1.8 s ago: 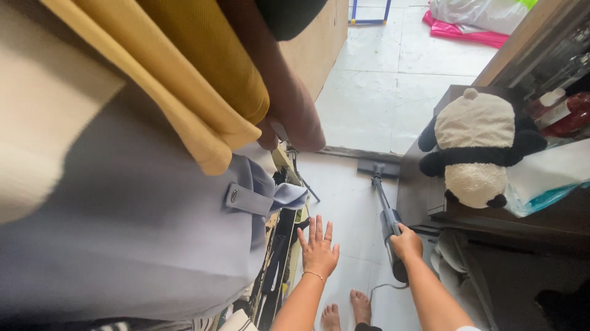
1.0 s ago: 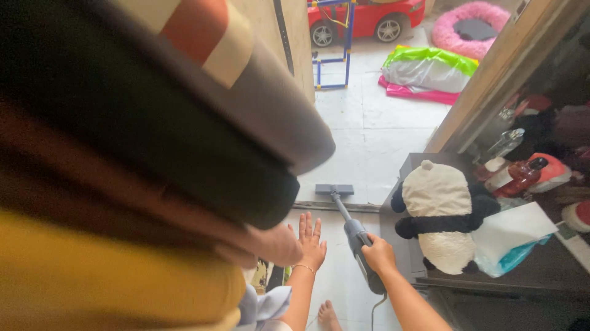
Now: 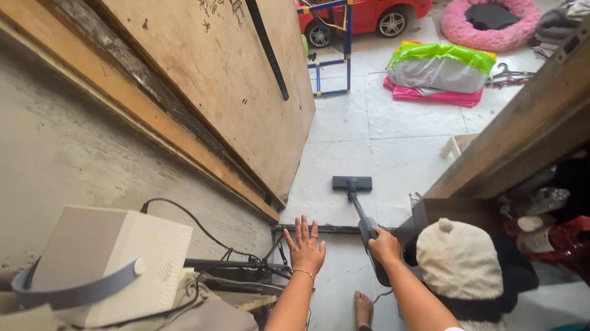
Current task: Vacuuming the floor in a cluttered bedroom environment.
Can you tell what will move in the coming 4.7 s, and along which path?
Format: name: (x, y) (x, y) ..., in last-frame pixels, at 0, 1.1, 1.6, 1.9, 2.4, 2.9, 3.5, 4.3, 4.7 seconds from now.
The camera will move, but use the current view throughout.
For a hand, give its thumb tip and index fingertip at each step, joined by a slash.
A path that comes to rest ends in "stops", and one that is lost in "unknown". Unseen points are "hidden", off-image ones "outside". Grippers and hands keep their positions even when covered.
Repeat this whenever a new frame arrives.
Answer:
dark grey stick vacuum cleaner: (367, 226) (355, 175) (356, 182) (357, 158) (354, 141) (321, 154) (351, 150) (320, 150) (327, 137)
left hand: (323, 242)/(313, 218) (335, 174)/(328, 156) (328, 158)/(326, 141) (317, 149)/(315, 132) (293, 145)/(290, 130) (301, 141)/(295, 125) (298, 142)/(292, 127) (294, 142)/(287, 127) (270, 120)/(269, 103)
right hand: (372, 240)/(374, 227) (364, 190)/(364, 181) (362, 201)/(367, 195) (359, 172)/(365, 166) (348, 152)/(357, 146) (309, 163)/(322, 162) (345, 158)/(357, 156) (324, 168)/(324, 157) (329, 156)/(328, 144)

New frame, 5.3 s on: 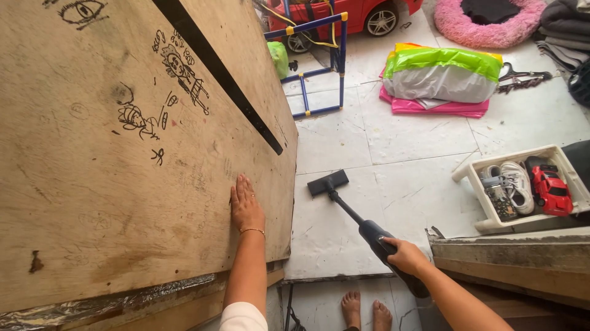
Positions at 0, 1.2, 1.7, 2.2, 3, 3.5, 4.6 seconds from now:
dark grey stick vacuum cleaner: (371, 232) (324, 153) (316, 135) (316, 158) (334, 179) (348, 219) (406, 248)
plywood door with doodles: (161, 143) (146, 101) (145, 107) (148, 113) (144, 137) stops
left hand: (256, 202)/(247, 179) (250, 154)/(236, 135) (250, 153)/(238, 134) (251, 152)/(238, 134) (262, 171)/(247, 149) (328, 237)/(308, 213) (356, 242)/(345, 214)
right hand: (391, 260)/(383, 238) (328, 173)/(329, 159) (316, 147)/(319, 137) (320, 178)/(325, 164) (344, 192)/(347, 185) (360, 239)/(360, 224) (422, 268)/(420, 256)

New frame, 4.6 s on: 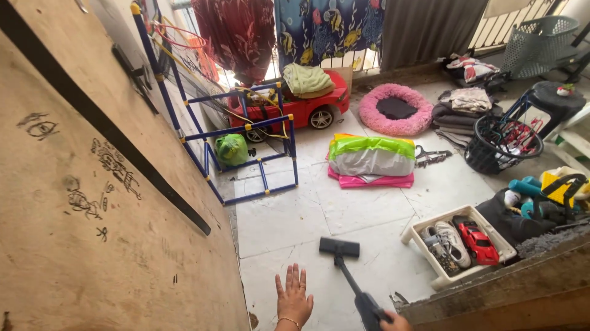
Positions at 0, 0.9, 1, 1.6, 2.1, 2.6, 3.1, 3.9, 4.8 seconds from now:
dark grey stick vacuum cleaner: (363, 301) (363, 269) (364, 263) (360, 218) (362, 215) (378, 226) (384, 271) (322, 232) (315, 240)
left hand: (312, 296)/(301, 269) (297, 275)/(288, 251) (297, 273)/(288, 250) (297, 264)/(286, 243) (296, 263)/(284, 242) (297, 264)/(284, 243) (295, 272)/(282, 250) (280, 275)/(265, 256) (284, 263)/(270, 244)
right hand: (379, 320)/(376, 308) (375, 293)/(381, 280) (375, 285)/(382, 273) (365, 227)/(367, 222) (367, 230)/(369, 220) (382, 236)/(385, 227) (401, 289)/(399, 275) (334, 250)/(324, 238) (328, 257)/(324, 245)

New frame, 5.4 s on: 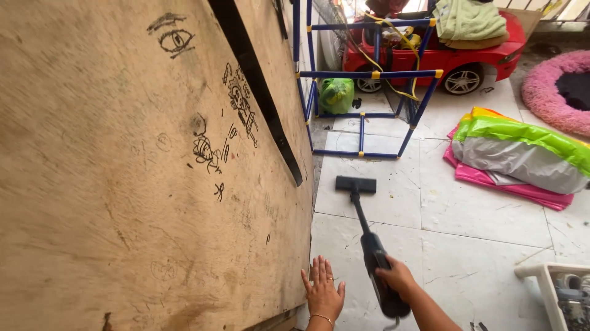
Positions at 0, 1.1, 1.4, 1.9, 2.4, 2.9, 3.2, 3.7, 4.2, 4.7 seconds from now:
dark grey stick vacuum cleaner: (372, 245) (369, 240) (393, 292) (405, 299) outside (456, 324) outside outside outside outside
left hand: (341, 283)/(324, 260) (347, 277)/(326, 255) (345, 280)/(327, 259) (360, 303)/(342, 277) (373, 320)/(357, 292) (379, 330)/(361, 304) outside/(366, 305) outside outside outside
right hand: (375, 271)/(382, 255) (375, 265)/(378, 249) (415, 329)/(416, 306) outside/(425, 311) outside outside/(464, 327) outside outside outside outside

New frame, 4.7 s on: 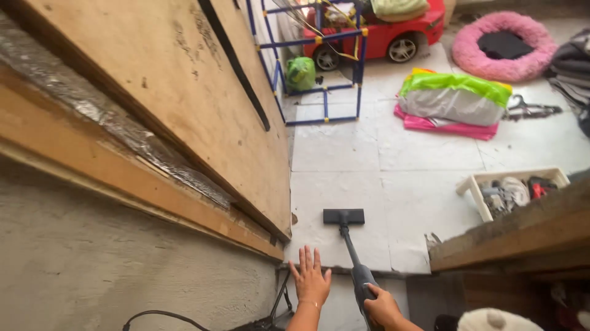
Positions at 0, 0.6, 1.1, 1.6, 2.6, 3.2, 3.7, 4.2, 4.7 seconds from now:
dark grey stick vacuum cleaner: (361, 275) (343, 234) (319, 193) (324, 208) (321, 228) (327, 232) (317, 249) (358, 283) (372, 294)
left hand: (329, 268)/(314, 245) (302, 242)/(288, 223) (296, 241)/(282, 223) (295, 240)/(282, 221) (301, 254)/(285, 235) (312, 260)/(294, 242) (315, 264)/(297, 246) (330, 284)/(312, 262) (346, 314)/(330, 286)
right hand: (368, 304)/(367, 285) (355, 257)/(352, 241) (323, 204)/(324, 193) (332, 225)/(330, 211) (338, 246)/(328, 232) (341, 242)/(333, 232) (321, 268)/(320, 254) (374, 304)/(370, 286) (380, 316)/(385, 300)

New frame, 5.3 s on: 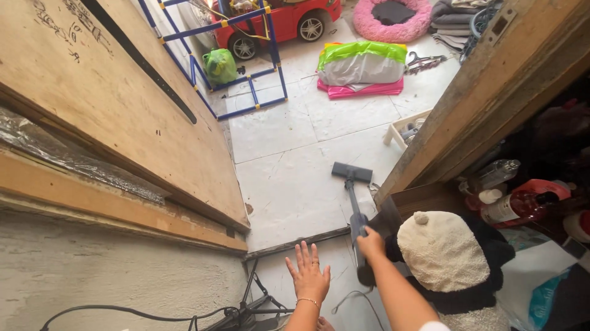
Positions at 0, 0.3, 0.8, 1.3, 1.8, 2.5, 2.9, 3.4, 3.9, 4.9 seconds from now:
dark grey stick vacuum cleaner: (358, 222) (364, 221) (347, 252) (351, 307) outside outside outside outside outside outside
left hand: (328, 267)/(312, 244) (325, 263)/(306, 243) (315, 279)/(292, 268) (315, 329)/(291, 312) outside outside outside outside outside outside
right hand: (358, 236)/(364, 225) (366, 244)/(370, 226) (352, 273)/(351, 253) outside/(362, 318) outside outside outside outside outside outside

